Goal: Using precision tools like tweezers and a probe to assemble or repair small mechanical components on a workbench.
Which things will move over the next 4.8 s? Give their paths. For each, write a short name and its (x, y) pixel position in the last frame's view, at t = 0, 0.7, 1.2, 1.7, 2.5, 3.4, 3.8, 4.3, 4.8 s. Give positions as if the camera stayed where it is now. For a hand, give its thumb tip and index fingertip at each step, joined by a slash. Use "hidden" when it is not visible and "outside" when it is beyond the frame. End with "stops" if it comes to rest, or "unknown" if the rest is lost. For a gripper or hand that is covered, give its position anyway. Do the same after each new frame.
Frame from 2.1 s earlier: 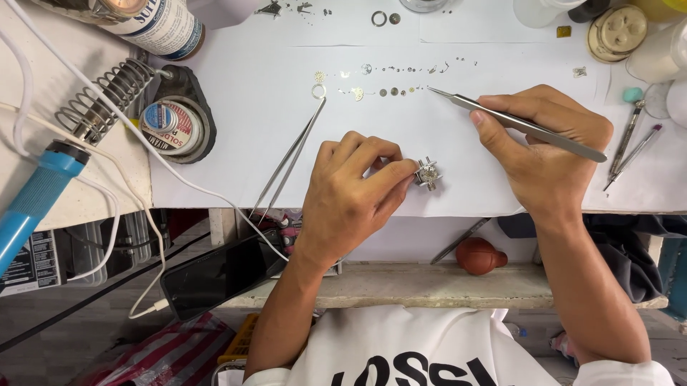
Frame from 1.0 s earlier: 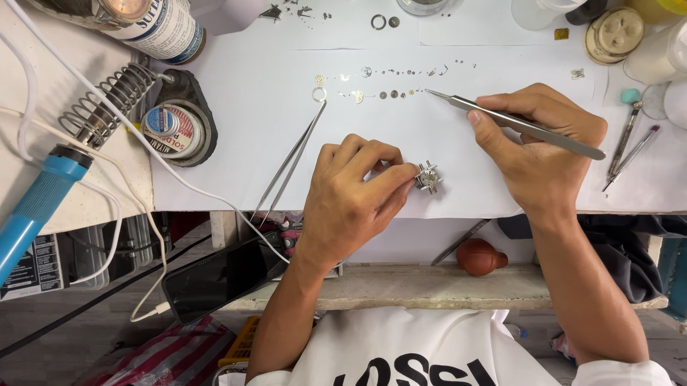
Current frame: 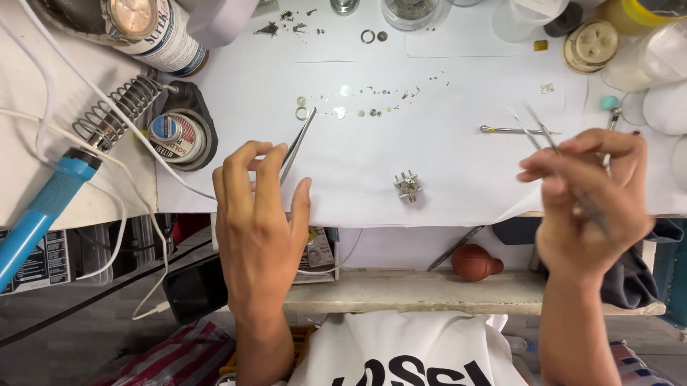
steel tweezers with broad handle: (569, 180) (527, 163) (616, 219) (648, 256) (545, 166) stops
slim steel tweezers: (290, 159) (290, 159) (287, 162) (260, 188) (333, 227) (365, 131) (368, 131) (369, 132) (331, 217)
precision screwdriver with yellow band: (517, 131) (517, 131) (517, 131) (517, 131) (521, 128) (651, 134) (638, 134) (636, 134) (633, 154)
left hand: (303, 178)/(284, 154) (354, 196)/(367, 177) (293, 176)/(271, 154) (264, 209)/(264, 187) (330, 232)/(359, 229) (402, 115)/(398, 102) (405, 113)/(402, 104) (407, 115)/(404, 106) (374, 200)/(370, 184)
right hand: (552, 183)/(536, 160) (481, 181)/(472, 166) (576, 204)/(547, 198) outside/(657, 210) (540, 130)/(532, 120) (614, 141)/(606, 138) (607, 142)/(599, 141) (607, 140)/(600, 142) (607, 151)/(603, 151)

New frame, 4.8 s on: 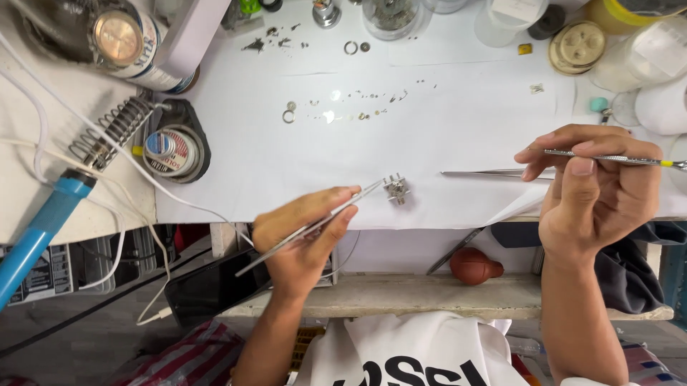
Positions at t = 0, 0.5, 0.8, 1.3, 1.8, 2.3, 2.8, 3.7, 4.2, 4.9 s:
slim steel tweezers: (311, 227) (336, 235) (334, 237) (335, 235) (335, 235) (334, 235) (334, 234) (333, 234) (293, 282) (348, 226)
precision screwdriver with yellow band: (612, 159) (465, 164) (448, 155) (443, 154) (429, 160) (431, 159) (429, 160) (425, 164) (417, 169) (413, 170)
left hand: (355, 208)/(350, 194) (366, 217)/(360, 205) (368, 215)/(360, 203) (368, 215)/(360, 202) (369, 214)/(361, 204) (367, 214)/(360, 205) (366, 213)/(360, 203) (365, 213)/(359, 203) (323, 251)/(337, 240) (391, 204)/(374, 179)
right hand: (587, 156)/(585, 155) (444, 162)/(442, 164) (431, 165)/(493, 129) (427, 171)/(479, 134) (416, 176)/(464, 142) (417, 176)/(467, 141) (416, 176)/(464, 142) (414, 179)/(458, 151) (409, 180)/(444, 161) (410, 179)/(439, 160)

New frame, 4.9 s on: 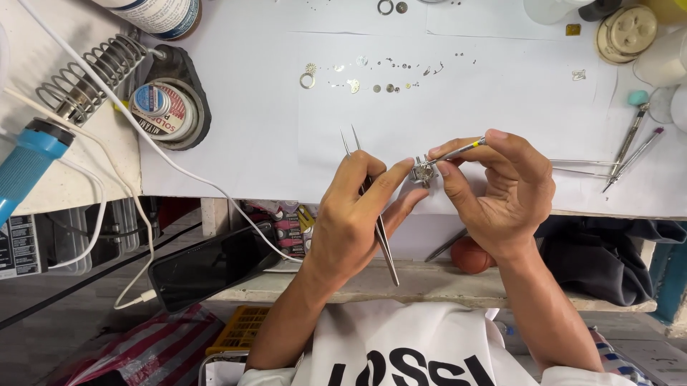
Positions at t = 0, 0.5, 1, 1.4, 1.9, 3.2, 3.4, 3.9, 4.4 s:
precision screwdriver with yellow band: (456, 151) (454, 151) (443, 161) (438, 166) (433, 168) (432, 168) (430, 169) (434, 171) (533, 122)
right hand: (444, 161)/(491, 142) (442, 161)/(489, 144) (440, 167)/(470, 155) (436, 168)/(469, 163) (435, 165)/(465, 162) (434, 165)/(462, 162) (433, 164)/(459, 164) (435, 164)/(462, 167) (558, 112)/(547, 110)

